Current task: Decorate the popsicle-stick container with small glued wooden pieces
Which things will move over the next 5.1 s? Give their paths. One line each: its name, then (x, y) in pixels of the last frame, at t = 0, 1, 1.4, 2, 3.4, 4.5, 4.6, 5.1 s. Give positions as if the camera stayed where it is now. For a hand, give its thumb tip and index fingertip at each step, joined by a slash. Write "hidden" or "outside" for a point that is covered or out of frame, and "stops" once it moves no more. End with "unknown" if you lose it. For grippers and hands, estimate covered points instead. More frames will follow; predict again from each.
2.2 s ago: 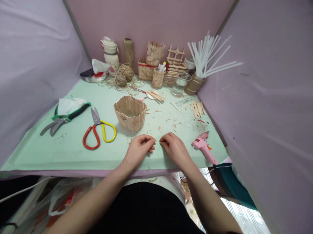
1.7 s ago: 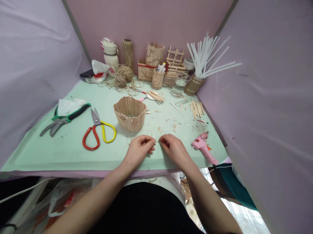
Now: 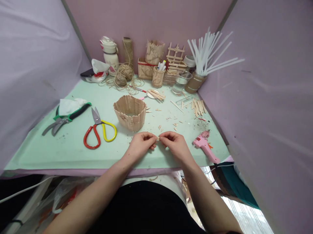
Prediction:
pink hot glue gun: (204, 145) (204, 143) (203, 142) (180, 146) (177, 145) (181, 147) (193, 143) (195, 138)
small wooden decoration piece: (157, 138) (154, 138) (153, 138) (150, 137) (150, 137) stops
left hand: (159, 138)/(158, 140) (153, 137)/(152, 140) (152, 136)/(151, 139) (149, 136)/(150, 138) (150, 137)/(150, 140) (147, 136)/(148, 137) stops
right hand: (161, 137)/(159, 138) (199, 145)/(211, 138) (199, 144)/(203, 144) (182, 151)/(173, 154) (181, 150)/(174, 157) (186, 151)/(181, 157) (193, 149)/(188, 150) (187, 143)/(188, 139)

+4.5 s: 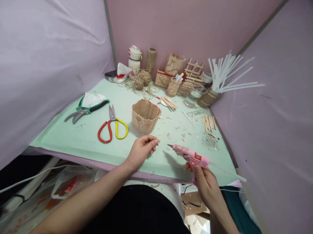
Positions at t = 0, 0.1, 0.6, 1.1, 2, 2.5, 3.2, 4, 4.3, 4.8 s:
pink hot glue gun: (191, 158) (203, 157) (206, 152) (208, 159) stops
right hand: (195, 163)/(188, 168) (202, 163)/(195, 163) (196, 155)/(197, 152) (171, 148)/(170, 153) (164, 141)/(164, 145) stops

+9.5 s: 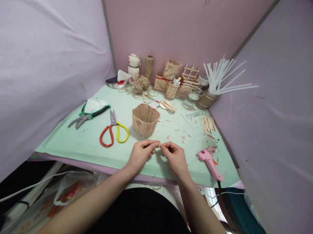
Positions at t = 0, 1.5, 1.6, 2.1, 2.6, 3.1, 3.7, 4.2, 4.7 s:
pink hot glue gun: (209, 161) (209, 161) (209, 161) (209, 161) (209, 161) (209, 161) (209, 161) (210, 157) (189, 170)
small wooden decoration piece: (160, 144) (168, 147) (169, 146) (165, 152) (163, 155) (162, 156) (153, 156) (148, 149) (149, 149)
right hand: (160, 145)/(160, 148) (170, 147)/(170, 151) (171, 147)/(171, 152) (170, 154)/(169, 157) (167, 157)/(166, 160) (165, 158)/(163, 161) (211, 159)/(216, 157) (207, 159)/(210, 160) (191, 178)/(180, 173)

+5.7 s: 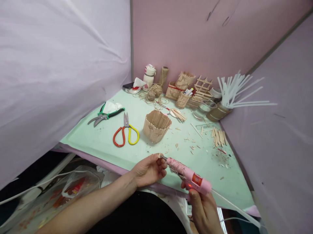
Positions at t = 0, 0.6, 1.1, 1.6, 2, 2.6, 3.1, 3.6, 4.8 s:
pink hot glue gun: (190, 177) (189, 178) (202, 182) (214, 173) (214, 177) stops
small wooden decoration piece: (161, 156) (161, 155) (160, 155) (160, 154) (161, 153) (161, 152) (161, 151) (169, 149) (162, 127)
left hand: (160, 156)/(160, 156) (160, 156)/(160, 157) (160, 155)/(159, 157) (160, 154)/(160, 155) (160, 152)/(161, 154) (161, 153)/(162, 153) (161, 152)/(164, 152) (163, 173)/(162, 168) (153, 125)/(152, 130)
right hand: (189, 189)/(182, 183) (189, 189)/(182, 183) (204, 194)/(189, 191) (211, 178)/(217, 173) (198, 170)/(201, 167) (163, 155)/(163, 155) (163, 154)/(163, 154) (172, 150)/(172, 152) (163, 127)/(164, 130)

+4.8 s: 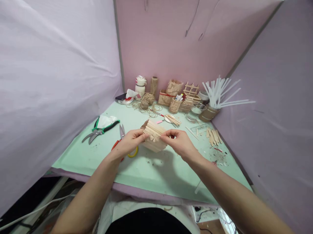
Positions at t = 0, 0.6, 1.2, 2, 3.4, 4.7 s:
right hand: (161, 136)/(162, 139) (160, 137)/(161, 140) (160, 138)/(161, 140) (161, 138)/(161, 139) (162, 138)/(162, 138) (163, 139)/(168, 132)

